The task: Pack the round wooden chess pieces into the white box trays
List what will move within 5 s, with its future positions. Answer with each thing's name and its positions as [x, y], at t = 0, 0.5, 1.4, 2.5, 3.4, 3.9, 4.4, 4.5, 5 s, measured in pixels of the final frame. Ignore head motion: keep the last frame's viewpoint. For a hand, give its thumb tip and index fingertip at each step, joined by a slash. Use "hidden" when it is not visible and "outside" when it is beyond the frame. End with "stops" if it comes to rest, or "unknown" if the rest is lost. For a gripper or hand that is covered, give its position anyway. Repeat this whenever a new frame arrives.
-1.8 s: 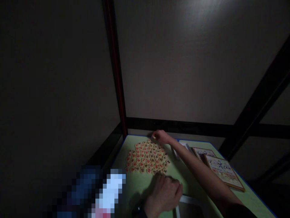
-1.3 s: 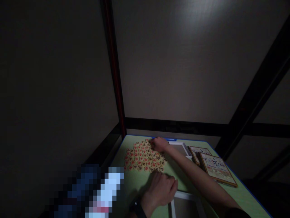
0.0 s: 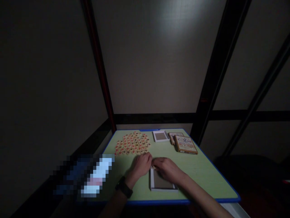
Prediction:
round wooden chess piece: hidden [161, 156] [159, 163] [158, 162] [157, 163] [153, 164] [153, 164] [152, 164] [159, 158]
left hand: [149, 156]/[150, 161] [154, 167]/[153, 163] [152, 167]/[154, 163] [151, 167]/[155, 162] [150, 160]/[152, 161] [149, 159]/[151, 162] [148, 159]/[151, 161] [148, 159]/[151, 160] [153, 167]/[155, 162]
right hand: [158, 168]/[152, 169] [161, 158]/[158, 156] [156, 167]/[159, 163] [161, 164]/[157, 162] [154, 168]/[157, 164] [156, 167]/[154, 167] [156, 167]/[151, 162] [155, 168]/[151, 162] [160, 160]/[159, 161]

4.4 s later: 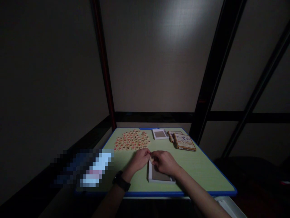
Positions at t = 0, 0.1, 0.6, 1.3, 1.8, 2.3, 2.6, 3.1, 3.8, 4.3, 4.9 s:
round wooden chess piece: [152, 159] [152, 159] [158, 154] [155, 160] [151, 158] [151, 156] stops
left hand: [147, 155]/[150, 157] [147, 155]/[150, 156] [152, 162]/[154, 158] [151, 161]/[152, 159] [150, 153]/[149, 155] [150, 158]/[151, 157] stops
right hand: [155, 163]/[150, 158] [154, 163]/[150, 158] [159, 156]/[159, 157] [159, 161]/[156, 162] [155, 159]/[152, 156] [156, 158]/[153, 157] [155, 158]/[153, 157] [154, 159]/[153, 157] [155, 159]/[152, 159] [160, 150]/[157, 148] [160, 151]/[157, 149]

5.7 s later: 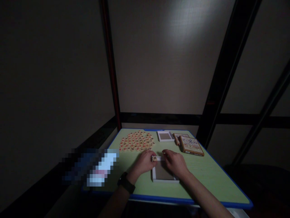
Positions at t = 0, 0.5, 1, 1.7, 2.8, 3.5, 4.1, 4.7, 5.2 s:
round wooden chess piece: hidden hidden hidden hidden hidden [162, 149] [160, 159] stops
left hand: [154, 162]/[156, 159] [144, 137]/[145, 135] [138, 134]/[139, 132] [141, 136]/[142, 133] [142, 135]/[143, 131] [162, 154]/[161, 149] [153, 150]/[154, 146] [152, 149]/[155, 145] [159, 154]/[159, 149]
right hand: [166, 155]/[162, 154] [165, 156]/[162, 154] [165, 159]/[161, 156] [165, 160]/[161, 158] [165, 160]/[161, 158] [165, 155]/[161, 147] [162, 162]/[157, 155] [162, 162]/[157, 160] [163, 156]/[158, 150]

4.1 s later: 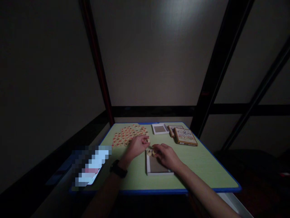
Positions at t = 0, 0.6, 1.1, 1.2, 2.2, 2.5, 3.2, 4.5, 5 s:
round wooden chess piece: [148, 140] [147, 139] [152, 143] [152, 144] [154, 153] stops
left hand: [148, 143]/[149, 139] [147, 142]/[149, 138] [154, 147]/[154, 142] [155, 149]/[155, 144] [151, 156]/[153, 151] [151, 156]/[154, 151] [151, 156]/[154, 150] [131, 132]/[134, 131] [124, 130]/[127, 128]
right hand: [157, 155]/[152, 148] [157, 154]/[152, 153] [158, 148]/[152, 143] [158, 148]/[151, 143] [156, 156]/[151, 152] [157, 155]/[151, 151] [156, 155]/[151, 151] [165, 145]/[161, 145] [165, 145]/[158, 143]

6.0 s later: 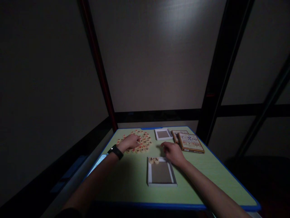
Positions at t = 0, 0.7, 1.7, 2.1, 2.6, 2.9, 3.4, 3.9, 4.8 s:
round wooden chess piece: hidden [150, 143] [160, 157] [159, 156] [159, 158] [159, 158] [159, 157] [153, 164] [152, 164]
left hand: [137, 144]/[139, 143] [147, 144]/[148, 140] [153, 170]/[155, 165] [153, 168]/[156, 165] [155, 171]/[156, 167] [154, 171]/[154, 163] [151, 167]/[153, 160] [148, 167]/[150, 157] [149, 166]/[153, 161]
right hand: [167, 150]/[160, 147] [161, 152]/[155, 145] [159, 158]/[157, 155] [158, 159]/[156, 156] [157, 161]/[156, 159] [158, 160]/[157, 159] [160, 159]/[157, 157] [152, 168]/[150, 163] [154, 165]/[150, 162]

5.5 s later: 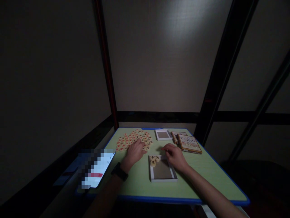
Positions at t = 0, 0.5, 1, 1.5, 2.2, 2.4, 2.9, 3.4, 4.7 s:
left hand: [144, 151]/[144, 148] [140, 150]/[138, 147] [142, 151]/[139, 147] [141, 151]/[138, 147] [140, 151]/[139, 149] [141, 151]/[140, 147] [143, 150]/[147, 150] [143, 150]/[146, 151] [141, 147]/[145, 146]
right hand: [168, 152]/[161, 150] [168, 151]/[162, 150] [160, 145]/[154, 145] [153, 146]/[149, 140] [151, 140]/[147, 138] [150, 139]/[146, 137] [153, 139]/[149, 137] [152, 137]/[148, 136] [144, 135]/[143, 132]

